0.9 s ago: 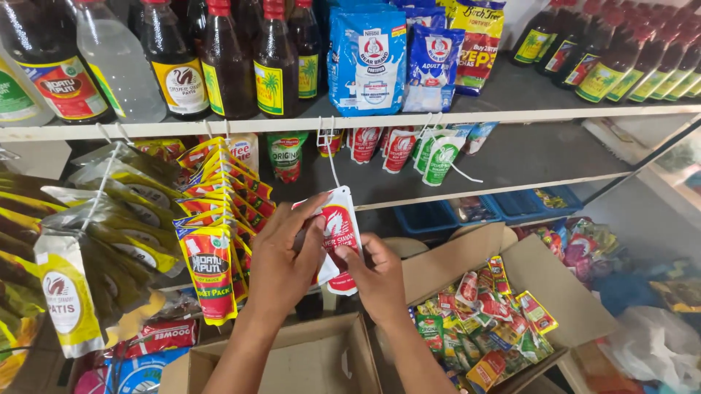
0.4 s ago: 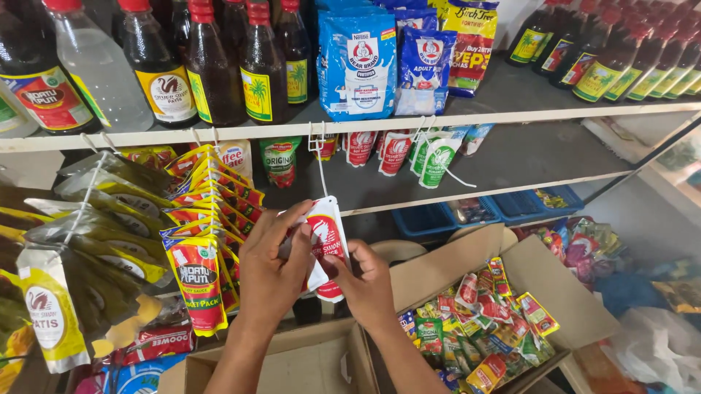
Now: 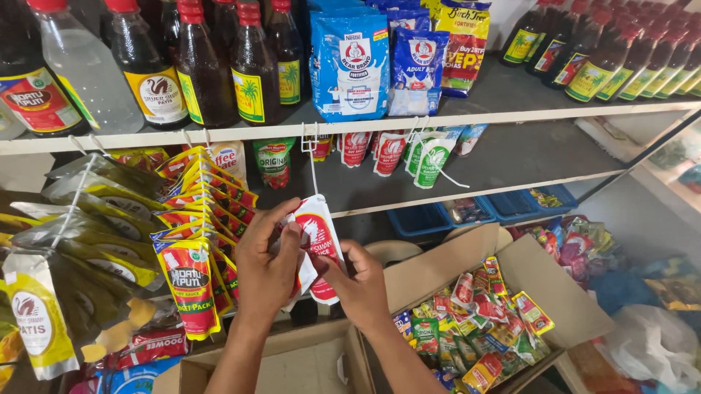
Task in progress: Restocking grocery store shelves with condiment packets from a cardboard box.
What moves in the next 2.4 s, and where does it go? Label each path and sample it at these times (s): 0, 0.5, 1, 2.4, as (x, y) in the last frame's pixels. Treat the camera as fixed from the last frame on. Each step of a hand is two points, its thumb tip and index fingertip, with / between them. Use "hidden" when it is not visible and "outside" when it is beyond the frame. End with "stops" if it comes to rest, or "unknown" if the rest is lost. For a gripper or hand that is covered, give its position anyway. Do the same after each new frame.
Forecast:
red and white condiment pouch: (318, 244) (321, 196) (317, 172) (315, 183)
bunch of red and white condiment pouches: (305, 273) (316, 234) (315, 221) (347, 256)
left hand: (294, 226)/(296, 206) (307, 187)/(293, 169) (306, 173)/(290, 164) (329, 242)/(303, 227)
right hand: (320, 261)/(320, 256) (330, 205)/(325, 204) (327, 170)/(323, 175) (358, 248)/(351, 249)

